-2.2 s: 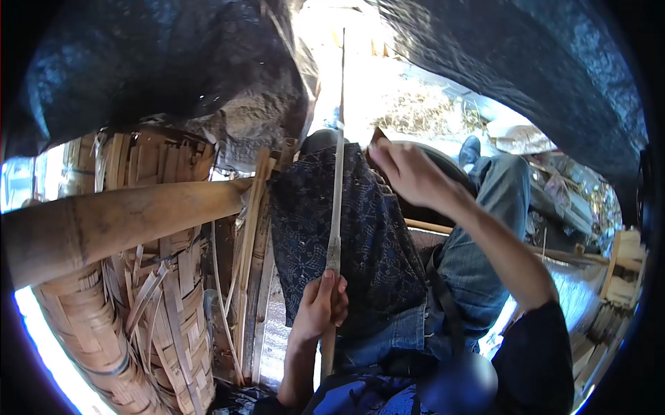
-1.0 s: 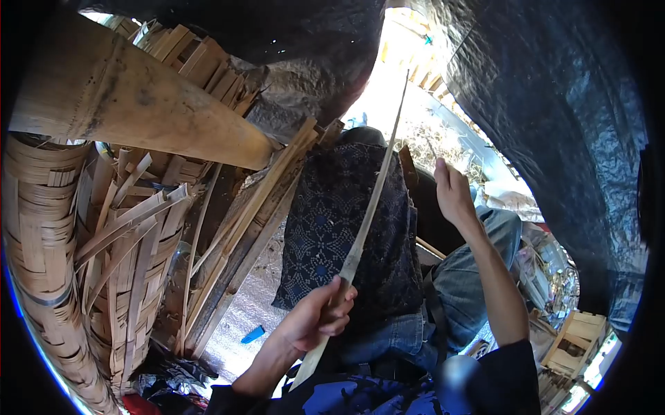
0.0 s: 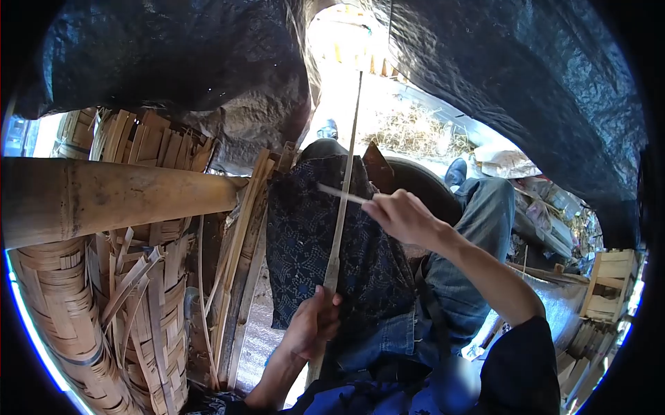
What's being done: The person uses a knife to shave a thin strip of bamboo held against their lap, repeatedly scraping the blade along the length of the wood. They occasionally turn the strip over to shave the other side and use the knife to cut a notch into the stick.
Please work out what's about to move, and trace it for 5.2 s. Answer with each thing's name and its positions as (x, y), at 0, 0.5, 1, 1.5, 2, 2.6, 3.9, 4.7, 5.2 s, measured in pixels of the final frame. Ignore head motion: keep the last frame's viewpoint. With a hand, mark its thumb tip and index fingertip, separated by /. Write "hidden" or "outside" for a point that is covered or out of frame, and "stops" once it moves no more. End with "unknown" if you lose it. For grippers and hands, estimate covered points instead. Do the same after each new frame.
long thin bamboo strip: (341, 218) (341, 215) (335, 234) (336, 229) (332, 229) (335, 220) (324, 231) (321, 222) (314, 220)
small knife with blue handle: (351, 197) (351, 196) (346, 206) (348, 201) (346, 228) (358, 155) (332, 209) (333, 219) (324, 189)
left hand: (318, 284)/(338, 303) (320, 289)/(336, 307) (320, 310)/(333, 327) (317, 305)/(330, 323) (317, 292)/(329, 303) (318, 294)/(330, 304) (312, 291)/(321, 302) (300, 290)/(319, 307) (296, 290)/(317, 310)
right hand: (366, 207)/(386, 217) (365, 204)/(386, 206) (358, 217)/(380, 223) (369, 208)/(386, 226) (361, 238)/(382, 247) (365, 168)/(381, 181) (340, 221)/(363, 230) (347, 229)/(365, 231) (336, 197)/(361, 202)

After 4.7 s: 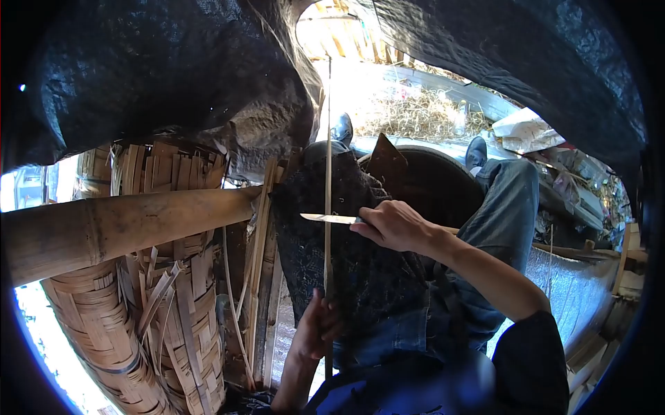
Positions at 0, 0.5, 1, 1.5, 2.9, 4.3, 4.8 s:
long thin bamboo strip: (328, 223) (322, 221) (326, 225) (330, 216) (320, 226) (341, 234) (344, 225)
small knife with blue handle: (340, 219) (328, 190) (330, 177) (344, 222) (327, 187) (355, 220) (349, 228)
left hand: (313, 290)/(332, 306) (311, 290)/(333, 309) (319, 292)/(327, 316) (319, 294)/(333, 315) (316, 294)/(324, 321) (332, 302)/(344, 315) (334, 302)/(346, 316)
right hand: (353, 228)/(375, 227) (340, 196)/(367, 198) (342, 183)/(364, 185) (360, 229)/(381, 223) (337, 188)/(368, 190) (370, 226)/(393, 229) (371, 129)/(384, 140)

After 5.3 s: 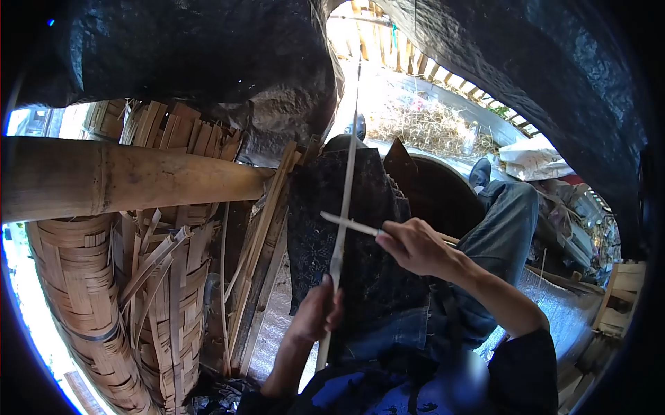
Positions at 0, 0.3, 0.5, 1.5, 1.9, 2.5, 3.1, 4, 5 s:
long thin bamboo strip: (345, 207) (342, 221) (339, 222) (360, 220) (365, 226) (367, 226) (359, 221) (353, 213) (345, 219)
small knife with blue handle: (357, 226) (353, 218) (355, 201) (364, 242) (374, 188) (369, 252) (361, 248) (362, 242) (350, 228)
left hand: (322, 274)/(337, 299) (322, 275)/(324, 301) (322, 279)/(322, 304) (340, 279)/(351, 304) (340, 286)/(351, 310) (353, 285)/(359, 296) (331, 279)/(345, 304) (335, 276)/(347, 303) (332, 274)/(339, 301)
right hand: (377, 238)/(393, 243) (368, 230)/(391, 233) (372, 213)/(386, 212) (373, 251)/(399, 253) (386, 200)/(404, 210) (382, 262)/(405, 269) (376, 258)/(399, 265) (375, 253)/(400, 261) (361, 239)/(389, 242)

